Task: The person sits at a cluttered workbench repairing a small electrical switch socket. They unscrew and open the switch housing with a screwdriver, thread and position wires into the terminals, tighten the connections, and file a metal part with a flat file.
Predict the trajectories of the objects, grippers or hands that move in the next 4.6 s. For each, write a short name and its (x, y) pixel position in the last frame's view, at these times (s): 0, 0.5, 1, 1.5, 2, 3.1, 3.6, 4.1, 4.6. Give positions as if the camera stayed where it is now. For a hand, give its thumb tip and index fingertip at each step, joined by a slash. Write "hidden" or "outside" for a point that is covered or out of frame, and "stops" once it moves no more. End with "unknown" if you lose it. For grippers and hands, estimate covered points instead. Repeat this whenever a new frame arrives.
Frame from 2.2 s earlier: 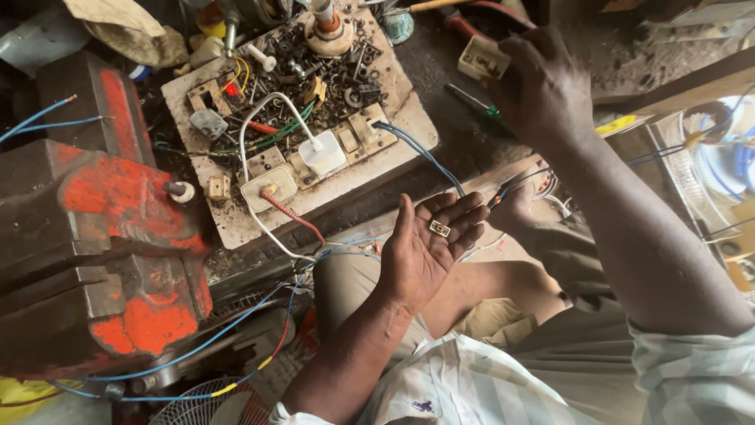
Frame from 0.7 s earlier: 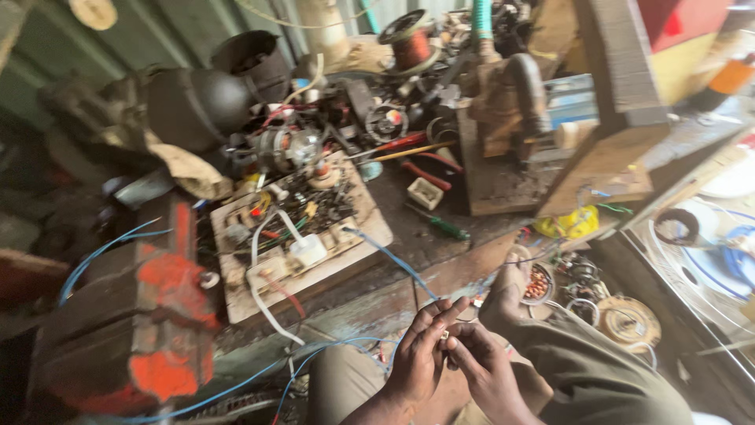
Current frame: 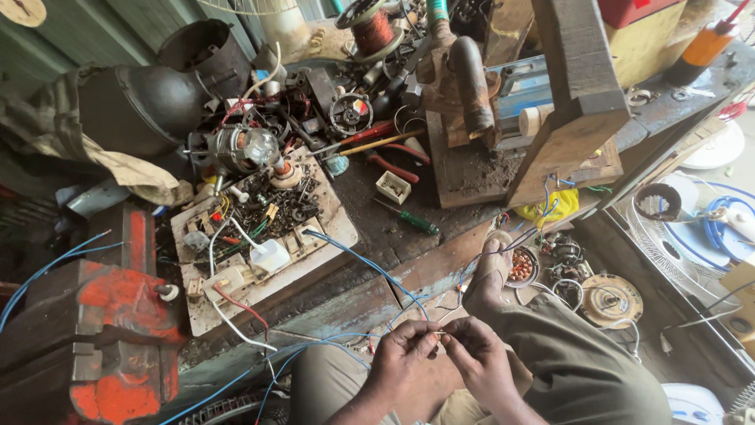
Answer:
small switch rocker with metal contact: (438, 334) (435, 335) (438, 332) (440, 329) (440, 328) (424, 348) (464, 283) (534, 170) outside
left hand: (433, 340)/(438, 329) (428, 341)/(433, 331) (419, 331)/(428, 324) (434, 332)/(439, 328) (436, 333)/(442, 330) (417, 355)/(424, 348) (390, 389)/(400, 378) (329, 318)/(338, 300) outside
right hand: (446, 339)/(446, 335) (441, 344)/(441, 336) (436, 340)/(437, 331) (446, 337)/(444, 330) (446, 339)/(443, 326) (442, 363)/(442, 332) (410, 398)/(399, 379) (494, 343)/(498, 322) (616, 194)/(633, 170)

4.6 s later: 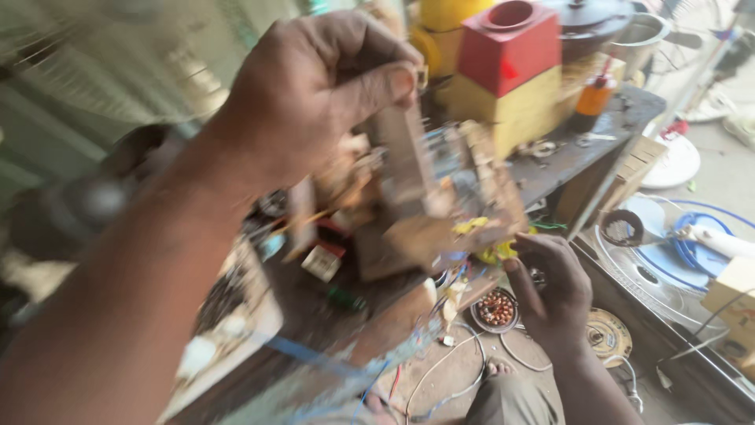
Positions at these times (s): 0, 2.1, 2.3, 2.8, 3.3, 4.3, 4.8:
small switch rocker with metal contact: (421, 78) hidden (127, 169) (134, 169) (151, 164) hidden hidden
wooden frame with pump motor: (407, 177) hidden (268, 224) (284, 223) (300, 217) (378, 178) (394, 138)
right hand: (511, 262)/(521, 237) (438, 233)/(429, 204) (408, 199)/(407, 191) (433, 172)/(415, 173) (481, 214)/(488, 212) (550, 305)/(523, 273) (545, 357)/(570, 370)

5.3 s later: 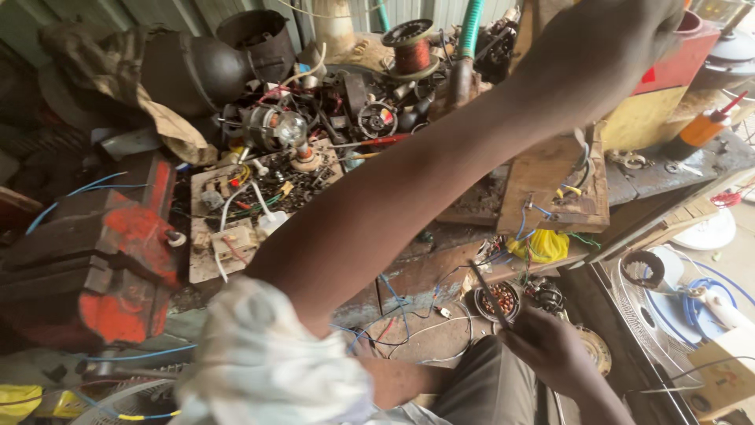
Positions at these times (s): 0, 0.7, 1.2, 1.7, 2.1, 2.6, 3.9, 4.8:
small switch rocker with metal contact: hidden hidden hidden (288, 338) (318, 330) (343, 330) (364, 319) (367, 331)
flat metal file: (490, 295) hidden hidden (403, 353) (373, 337) (387, 349) (473, 333) (434, 338)
dark narrow metal file: hidden (405, 220) (387, 212) (369, 203) stops
wooden frame with pump motor: (543, 136) (463, 163) stops
left hand: (693, 27)/(681, 16) (334, 357)/(338, 351) (290, 346)/(297, 340) (288, 348)/(288, 334) (316, 341)/(314, 329) (341, 339)/(340, 330) (363, 327)/(367, 315) (366, 344)/(364, 324)
right hand: (502, 335)/(517, 343) (368, 196)/(382, 191) (465, 183)/(461, 207) (401, 391)/(398, 375) (384, 362)/(388, 354) (387, 371)/(395, 342) (443, 352)/(449, 328) (388, 342)/(393, 336)

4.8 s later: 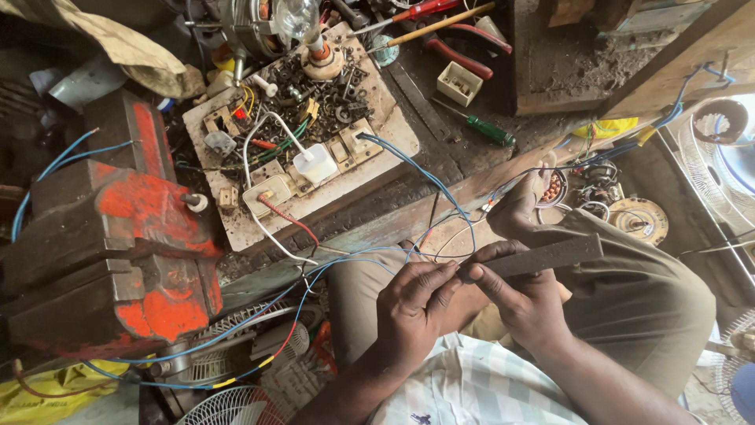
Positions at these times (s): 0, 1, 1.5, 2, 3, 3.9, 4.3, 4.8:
right hand: (477, 273)/(478, 263) (479, 272)/(477, 270) (470, 283)/(467, 278) (492, 258)/(481, 260) (478, 277)/(475, 271) (479, 276)/(477, 268) (480, 278)/(482, 268) (482, 274)/(483, 263)

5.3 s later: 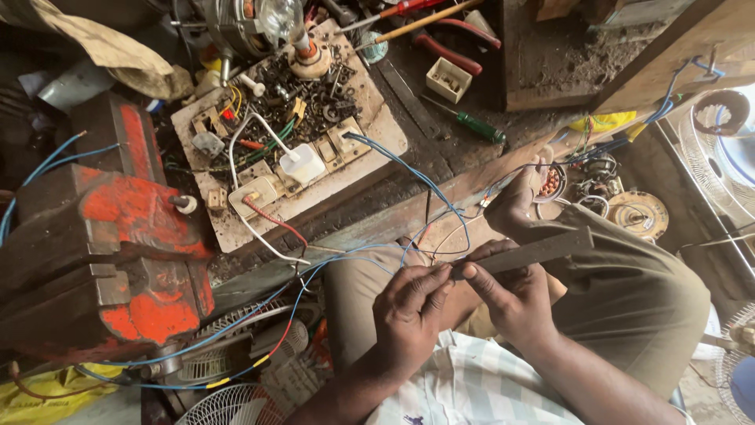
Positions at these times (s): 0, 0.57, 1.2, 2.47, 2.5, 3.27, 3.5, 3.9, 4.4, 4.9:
small switch rocker with metal contact: (451, 272) (448, 272) (440, 265) (414, 266) (413, 265) (413, 273) (425, 280) (438, 282) (444, 292) (445, 289)
flat metal file: (525, 254) (522, 252) (549, 248) (507, 262) (503, 261) (466, 281) (466, 286) (495, 271) (503, 271) (506, 266)
left hand: (448, 283)/(445, 266) (444, 285)/(444, 267) (439, 277)/(441, 259) (416, 276)/(422, 259) (416, 276)/(422, 259) (418, 281)/(420, 266) (426, 292)/(431, 277) (439, 295)/(444, 277) (446, 303)/(448, 287) (446, 305)/(450, 286)
right hand: (471, 272)/(472, 264) (468, 267)/(468, 262) (501, 265)/(496, 258) (512, 285)/(495, 240) (511, 287)/(494, 239) (463, 292)/(460, 279) (452, 299)/(464, 273) (456, 295)/(468, 271) (464, 292)/(477, 275) (474, 288)/(475, 272)

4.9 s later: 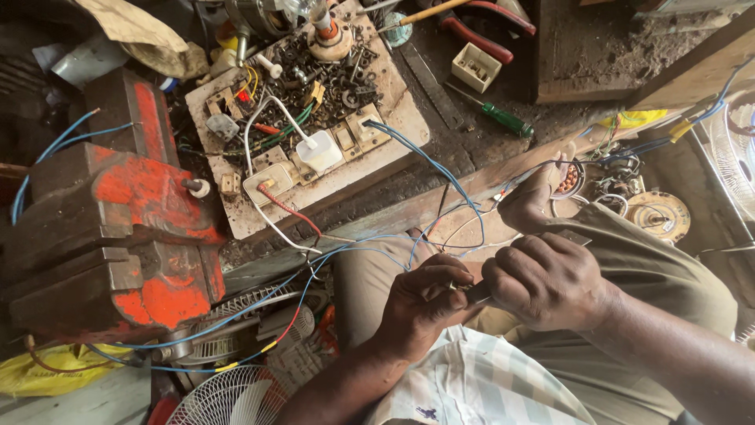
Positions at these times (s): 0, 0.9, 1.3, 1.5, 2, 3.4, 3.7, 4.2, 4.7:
small switch rocker with metal contact: (461, 287) (462, 300) (461, 293) (463, 298) (462, 304) stops
flat metal file: (527, 267) (537, 278) (531, 277) (537, 278) (536, 282) (532, 289) stops
left hand: (462, 303)/(466, 283) (463, 312)/(467, 294) (462, 306)/(468, 289) (464, 309)/(468, 293) (463, 313)/(467, 297) stops
right hand: (491, 287)/(495, 271) (496, 281)/(508, 271) (489, 287)/(504, 278) (489, 286)/(511, 277) (489, 292)/(512, 285) (492, 290)/(510, 281) (502, 290)/(512, 283) (488, 293)/(505, 285) (484, 294)/(503, 284)

